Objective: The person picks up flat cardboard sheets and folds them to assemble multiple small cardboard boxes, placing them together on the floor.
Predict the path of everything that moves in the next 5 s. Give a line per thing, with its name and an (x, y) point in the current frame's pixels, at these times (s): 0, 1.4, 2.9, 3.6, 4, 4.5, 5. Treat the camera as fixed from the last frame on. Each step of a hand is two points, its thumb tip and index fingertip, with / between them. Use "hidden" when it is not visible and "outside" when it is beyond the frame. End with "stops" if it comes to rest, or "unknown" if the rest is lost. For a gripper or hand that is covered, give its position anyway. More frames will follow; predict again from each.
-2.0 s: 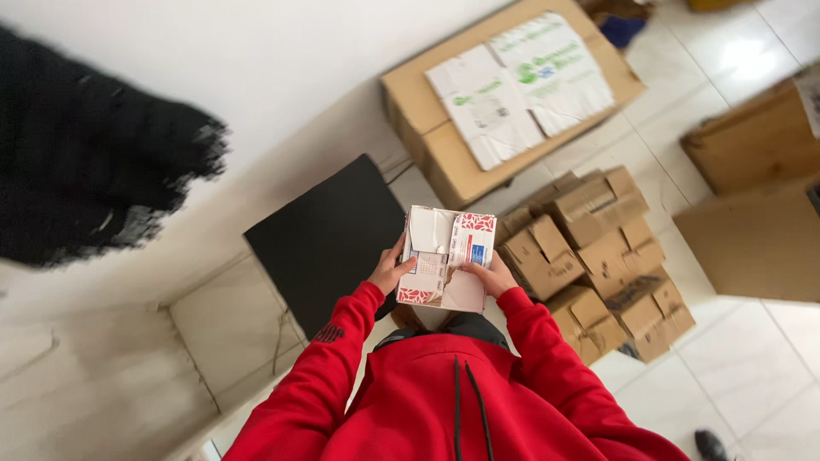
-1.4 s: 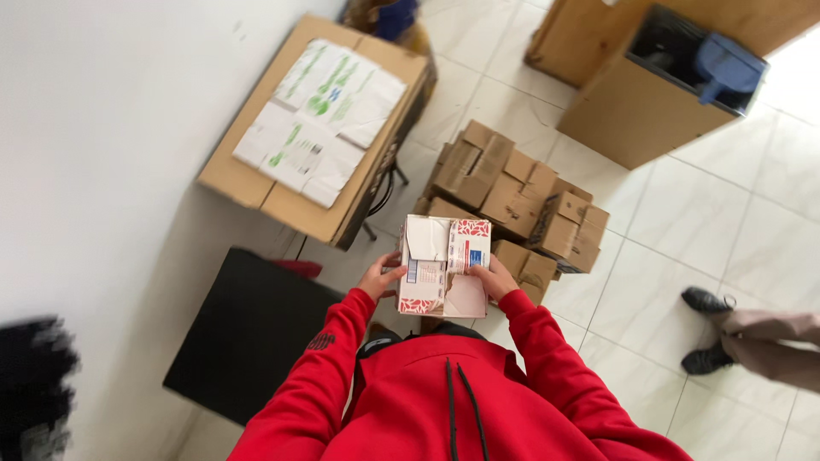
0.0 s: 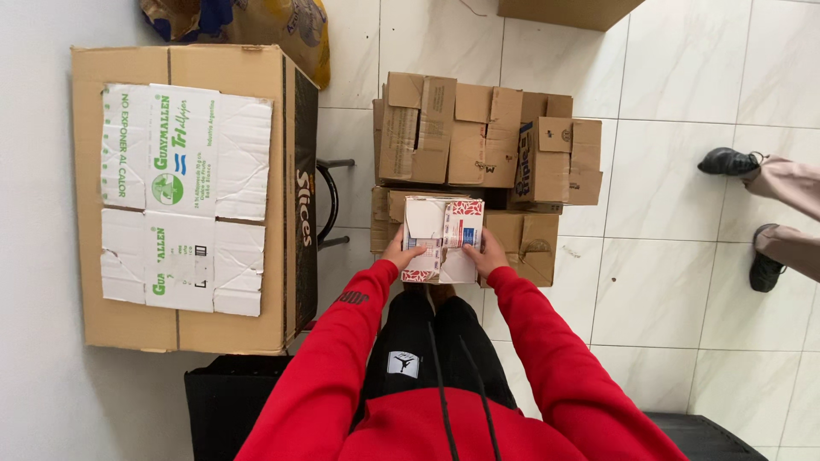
small white box with red pattern: (442, 239) (425, 245) stops
white cardboard box with green print: (184, 200) (184, 200) (184, 200) (191, 212) (202, 215) (213, 264) (205, 341)
left hand: (434, 247)/(409, 221) (433, 315)/(413, 293) (246, 387)/(248, 364) (203, 308)/(190, 312) (200, 303)/(188, 316) (184, 378)/(189, 376) (207, 456)/(205, 445)
right hand: (462, 243)/(472, 227) (486, 329)/(484, 315) (334, 335)/(320, 315) (248, 171)/(236, 144) (237, 144)/(242, 99) (272, 180)/(280, 171) (202, 254)/(211, 246)

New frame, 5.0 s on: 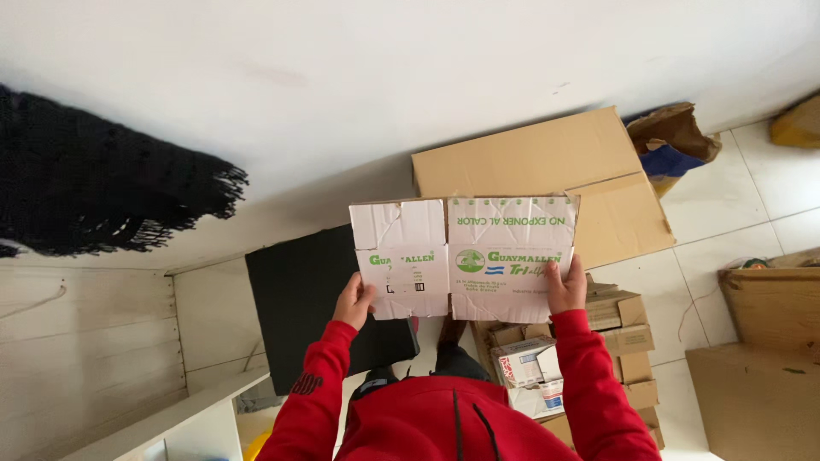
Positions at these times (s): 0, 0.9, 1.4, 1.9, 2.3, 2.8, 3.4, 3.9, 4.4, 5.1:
white cardboard box with green print: (461, 259) (322, 328) (327, 331) (319, 335) (316, 337) (319, 337) (324, 332) (325, 326) stops
left hand: (372, 284)/(374, 277) (263, 373)/(244, 352) (232, 361)/(238, 350) (262, 384)/(257, 347) (273, 382)/(265, 339) (265, 380)/(263, 340) (274, 394)/(258, 341) (288, 379)/(285, 336) (318, 384)/(308, 335) (311, 316)/(303, 292)
right hand: (554, 259)/(556, 260) (376, 327)/(394, 305) (364, 322)/(393, 294) (331, 319)/(379, 294) (345, 349)/(344, 337) (350, 407)/(345, 363) (339, 352)/(357, 337) (307, 364)/(311, 324) (323, 313)/(344, 275) (324, 318)/(327, 288)

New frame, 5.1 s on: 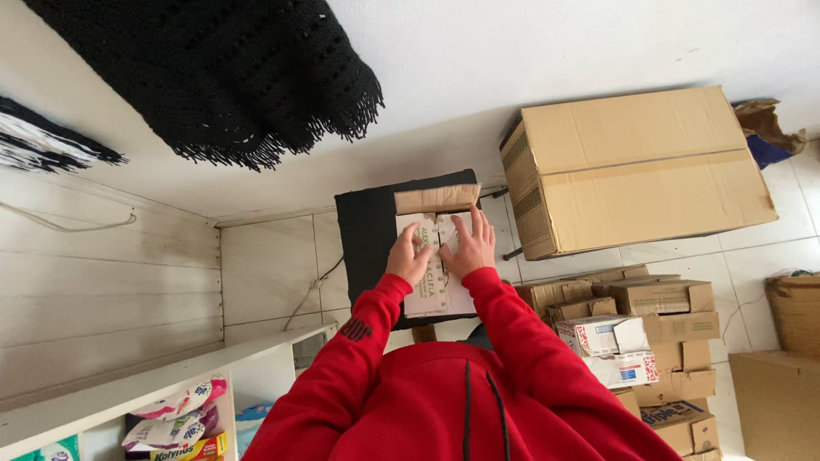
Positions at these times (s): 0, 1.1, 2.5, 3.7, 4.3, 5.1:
left hand: (429, 244)/(418, 222) (427, 218)/(412, 215) (429, 256)/(417, 218) (446, 291)/(412, 236) (429, 268)/(400, 250) (386, 259)/(395, 248)
right hand: (444, 247)/(452, 216) (474, 244)/(476, 213) (438, 240)/(464, 223) (441, 272)/(481, 245) (471, 253)/(481, 247) (483, 267)/(470, 240)

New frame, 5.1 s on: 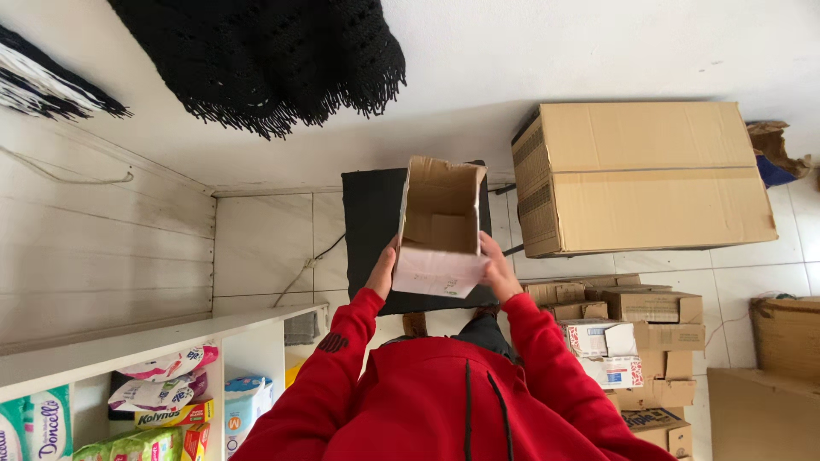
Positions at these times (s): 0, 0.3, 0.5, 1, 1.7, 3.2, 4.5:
white cardboard box with green print: (441, 230) (437, 249) stops
left hand: (394, 240)/(402, 231) (409, 261)/(401, 256) (417, 272)/(393, 245) (400, 251)/(396, 206) (424, 264)/(425, 216) (426, 228)/(419, 239) (417, 236)/(403, 230)
right hand: (492, 257)/(479, 229) (449, 304)/(467, 253) (453, 310)/(457, 271) (457, 274)/(467, 269) (433, 252)/(452, 211) (464, 238)/(466, 238) (456, 246)/(472, 215)

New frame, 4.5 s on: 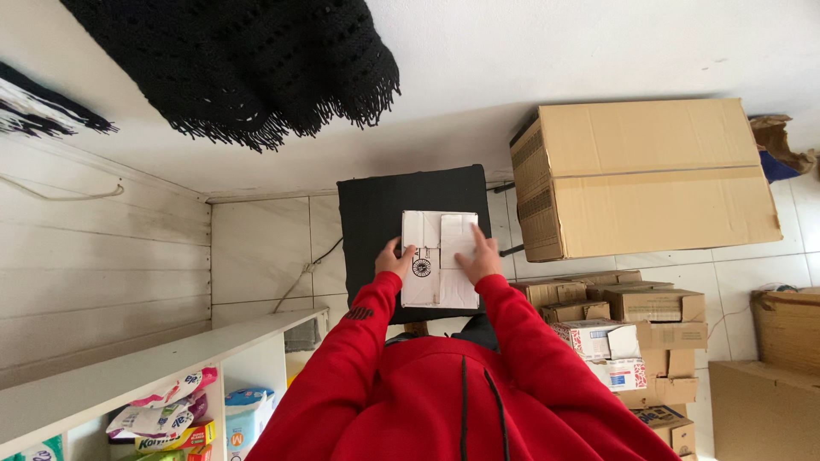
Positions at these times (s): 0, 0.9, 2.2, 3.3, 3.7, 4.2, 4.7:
white cardboard box with green print: (439, 259) (508, 307) outside outside (621, 454) (618, 447) (618, 447)
left hand: (415, 244)/(401, 237) (473, 287)/(470, 260) outside/(621, 448) (588, 438)/(609, 414) (592, 425)/(614, 408) (587, 430)/(603, 406) (584, 452)/(602, 429)
right hand: (456, 255)/(472, 223) (552, 321)/(555, 298) outside outside outside outside outside

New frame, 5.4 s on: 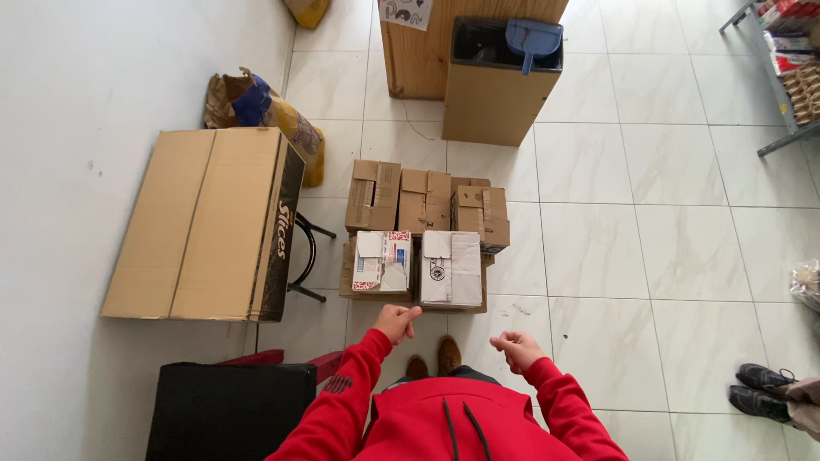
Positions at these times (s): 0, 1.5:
left hand: (423, 308)/(415, 332) (335, 339)/(348, 318)
right hand: (490, 340)/(498, 349) (567, 346)/(545, 332)

